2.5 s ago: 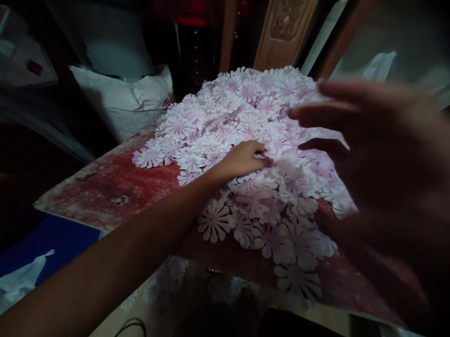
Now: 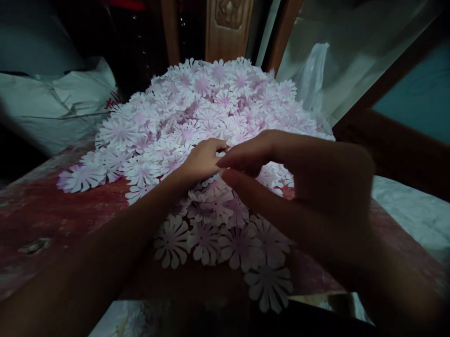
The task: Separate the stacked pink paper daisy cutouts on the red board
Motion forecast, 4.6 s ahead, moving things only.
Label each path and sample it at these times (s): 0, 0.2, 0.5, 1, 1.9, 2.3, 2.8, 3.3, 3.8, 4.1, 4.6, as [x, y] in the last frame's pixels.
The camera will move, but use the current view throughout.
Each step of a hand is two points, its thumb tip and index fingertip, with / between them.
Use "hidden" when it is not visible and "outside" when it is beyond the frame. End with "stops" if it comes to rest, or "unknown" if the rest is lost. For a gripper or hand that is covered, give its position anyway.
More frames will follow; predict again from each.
right hand: [236, 172]/[226, 173] [234, 165]/[227, 168] [233, 172]/[224, 159] [231, 173]/[222, 159] [236, 174]/[229, 162] [248, 165]/[245, 161] [252, 161]/[252, 161] stops

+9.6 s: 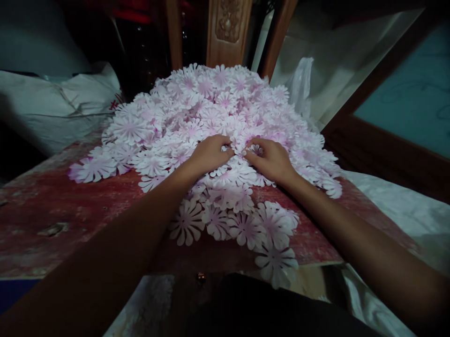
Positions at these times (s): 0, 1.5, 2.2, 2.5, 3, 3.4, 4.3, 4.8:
right hand: [246, 151]/[246, 152] [246, 152]/[246, 151] [246, 152]/[246, 151] [246, 152]/[246, 151] [246, 152]/[246, 151] [246, 151]/[245, 152] [249, 154]/[247, 153] [249, 153]/[249, 141]

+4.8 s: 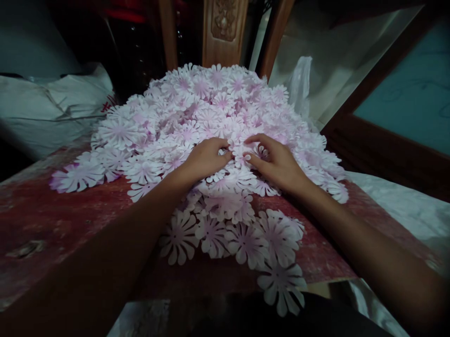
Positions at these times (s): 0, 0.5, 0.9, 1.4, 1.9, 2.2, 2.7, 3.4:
left hand: [228, 155]/[232, 158] [230, 156]/[233, 160] [232, 150]/[231, 156] [237, 146]/[234, 149] [207, 110]/[200, 103] [207, 139]/[204, 136] [236, 149]/[233, 136] [244, 153]/[240, 140]
right hand: [247, 156]/[246, 143] [248, 157]/[244, 148] [247, 157]/[243, 149] [250, 152]/[246, 150] [249, 156]/[245, 152] [250, 156]/[245, 153] [250, 156]/[244, 154] [247, 157]/[246, 144]

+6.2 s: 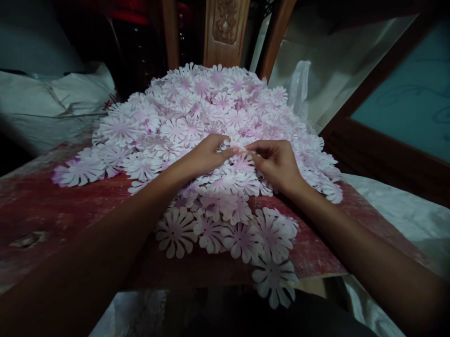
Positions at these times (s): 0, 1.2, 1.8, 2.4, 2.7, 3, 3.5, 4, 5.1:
stack of pink paper daisy cutouts: [240, 147] [249, 132] [251, 132] [247, 128] [252, 132] [252, 132] [247, 134] stops
left hand: [241, 149]/[227, 158] [244, 110]/[240, 111] [250, 139]/[250, 136] [243, 137]/[242, 130] [244, 143]/[246, 137] [257, 138]/[247, 140] [246, 139]/[246, 134] [251, 139]/[248, 138] [249, 139]/[246, 140]
right hand: [240, 153]/[240, 153] [257, 135]/[256, 131] [260, 133]/[258, 126] [246, 142]/[248, 142] [251, 140]/[250, 141] [252, 140]/[255, 148] [249, 141]/[250, 137] stops

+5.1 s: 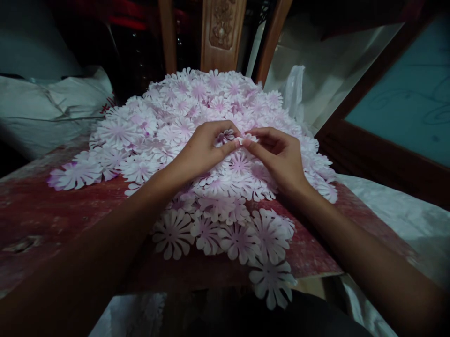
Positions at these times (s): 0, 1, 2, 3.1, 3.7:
left hand: [245, 141]/[242, 142] [236, 131]/[235, 133] [241, 142]/[243, 131] [227, 146]/[223, 147] [231, 140]/[232, 128]
right hand: [244, 144]/[247, 138] [254, 134]/[257, 137] [254, 135]/[257, 138] [256, 136]/[256, 134] [254, 142]/[254, 134]

